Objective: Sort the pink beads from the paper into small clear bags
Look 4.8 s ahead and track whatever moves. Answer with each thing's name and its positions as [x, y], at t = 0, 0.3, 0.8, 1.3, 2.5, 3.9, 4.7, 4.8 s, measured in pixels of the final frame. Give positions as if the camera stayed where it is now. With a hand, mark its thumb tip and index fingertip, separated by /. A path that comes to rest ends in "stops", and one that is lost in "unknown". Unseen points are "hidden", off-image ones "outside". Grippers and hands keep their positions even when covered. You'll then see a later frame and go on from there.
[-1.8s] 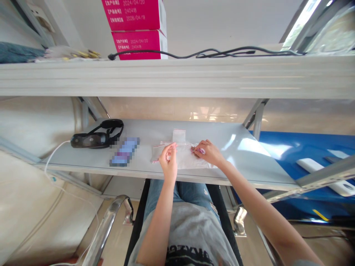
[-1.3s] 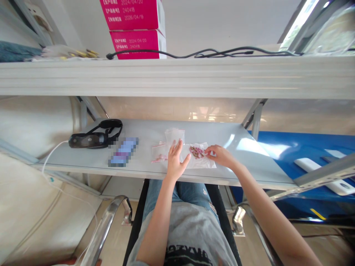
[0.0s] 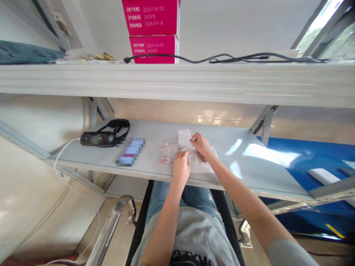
small clear zip bag: [166, 154] [166, 154] [166, 154] [166, 154] [182, 144] [202, 157] [207, 158] [208, 158]
left hand: [184, 159]/[190, 152] [184, 159]/[190, 152] [184, 158]/[191, 152] [195, 158]/[200, 153] [174, 144]/[176, 144] [204, 155]/[206, 160] [201, 159]/[202, 163] [201, 159]/[202, 162]
right hand: [192, 140]/[192, 139] [188, 143]/[187, 140] [208, 150]/[208, 149] [211, 157]/[209, 157] [210, 150]/[205, 150] [207, 157]/[204, 157] [216, 154]/[215, 156] [217, 154]/[215, 155]

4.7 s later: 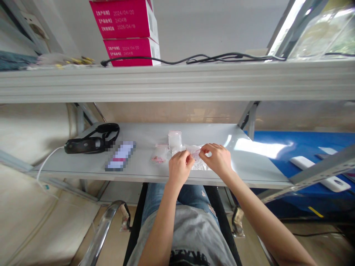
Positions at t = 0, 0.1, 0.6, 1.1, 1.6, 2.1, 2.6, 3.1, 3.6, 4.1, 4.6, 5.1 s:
small clear zip bag: [195, 155] [196, 155] [191, 156] [192, 147] [188, 148] [184, 145] [185, 149] [187, 146] [187, 146] [187, 144] [174, 139] [173, 140]
left hand: [189, 157]/[190, 160] [190, 157]/[191, 160] [189, 156]/[190, 160] [179, 149]/[180, 146] [181, 149]/[180, 149] [181, 151]/[182, 145] [184, 150]/[184, 148] [185, 140]/[185, 146] [185, 141]/[185, 144] [184, 140]/[185, 143] [176, 145]/[176, 142] [176, 146]/[176, 143]
right hand: [204, 151]/[202, 153] [204, 150]/[202, 152] [194, 161]/[191, 159] [199, 147]/[192, 149] [197, 142]/[189, 144] [189, 143]/[190, 149] [188, 144]/[189, 151] [192, 143]/[194, 152] [193, 144]/[195, 151] [194, 142]/[198, 149] [191, 144]/[195, 152] [188, 149]/[190, 151]

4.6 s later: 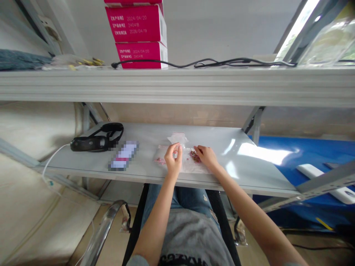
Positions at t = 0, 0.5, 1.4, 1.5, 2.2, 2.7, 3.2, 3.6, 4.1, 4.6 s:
small clear zip bag: [177, 141] [177, 143] [178, 143] [178, 143] [179, 143] [186, 138] [190, 141] stops
small clear zip bag: [161, 155] [161, 155] [161, 155] [161, 155] [161, 155] [161, 155] [161, 155] [161, 155] [165, 153] [167, 150]
left hand: [180, 147]/[180, 144] [180, 148]/[180, 145] [180, 148]/[180, 146] [180, 148]/[180, 146] [182, 149]/[182, 145] [191, 153]/[190, 145] [183, 149]/[182, 147] [174, 150]/[174, 147] [166, 159]/[165, 156] [166, 152]/[167, 153]
right hand: [194, 147]/[198, 155] [191, 152]/[193, 154] [192, 152]/[193, 150] [192, 152]/[193, 150] [197, 146]/[195, 148] [193, 141]/[192, 145] [197, 139]/[195, 142] [203, 141]/[201, 142] [210, 149]/[209, 147] [210, 149]/[208, 147]

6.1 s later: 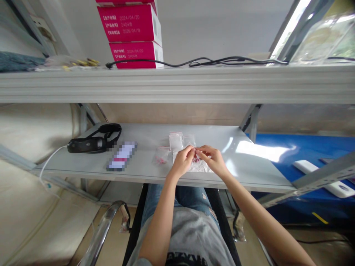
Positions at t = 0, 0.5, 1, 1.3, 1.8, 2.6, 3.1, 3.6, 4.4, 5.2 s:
small clear zip bag: [195, 154] [193, 151] [194, 146] [188, 144] [189, 143] [191, 144] [191, 145] [193, 145] [186, 142] [167, 147]
left hand: [195, 150]/[195, 157] [192, 150]/[192, 155] [190, 149]/[191, 157] [182, 150]/[179, 146] [180, 148]/[180, 148] [191, 151]/[189, 145] [194, 153]/[191, 144] [195, 139]/[193, 146] [178, 138]/[179, 143] [168, 146]/[168, 145]
right hand: [199, 152]/[193, 151] [196, 148]/[194, 151] [202, 144]/[199, 145] [201, 144]/[197, 145] [198, 143]/[196, 146] [198, 143]/[196, 146] [196, 145]/[197, 152] [198, 145]/[199, 153] [197, 142]/[202, 151] [186, 152]/[187, 154]

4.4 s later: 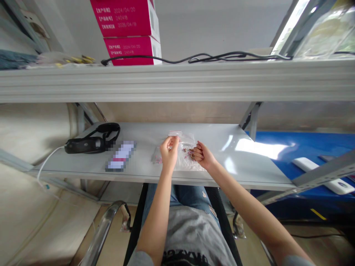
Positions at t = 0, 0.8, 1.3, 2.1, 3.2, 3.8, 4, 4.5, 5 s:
small clear zip bag: [186, 141] [163, 146] [164, 145] [181, 143] [189, 138] stops
left hand: [178, 137]/[179, 142] [168, 146]/[168, 144] [169, 146]/[170, 144] [183, 149]/[185, 145] [180, 153]/[183, 154] [182, 154]/[184, 155] [182, 154]/[184, 155] [179, 152]/[183, 152] [182, 155]/[185, 155]
right hand: [197, 140]/[202, 150] [186, 151]/[187, 153] [185, 150]/[187, 152] [190, 136]/[186, 145] [194, 137]/[196, 133] [189, 143]/[188, 139] [190, 142]/[189, 138] [194, 143]/[193, 141] [192, 145]/[190, 142]

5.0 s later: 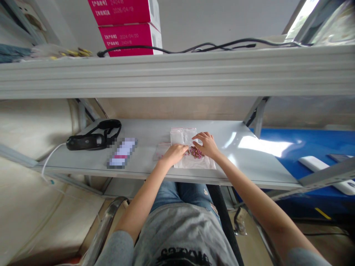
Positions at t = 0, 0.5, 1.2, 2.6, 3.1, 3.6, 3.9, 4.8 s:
small clear zip bag: [161, 150] [161, 150] [161, 150] [161, 143] [162, 137] [169, 137] [183, 138] [193, 148]
left hand: [183, 152]/[187, 153] [182, 151]/[185, 152] [164, 159]/[164, 153] [159, 146]/[162, 145] [154, 136]/[157, 137] [159, 135]/[162, 135] [172, 135]/[175, 136] [193, 142]/[191, 151]
right hand: [194, 142]/[192, 140] [191, 147]/[188, 146] [185, 150]/[187, 151] [185, 150]/[187, 151] [186, 152]/[187, 151] [188, 179]/[187, 178] [197, 139]/[193, 139] [194, 147]/[196, 154]

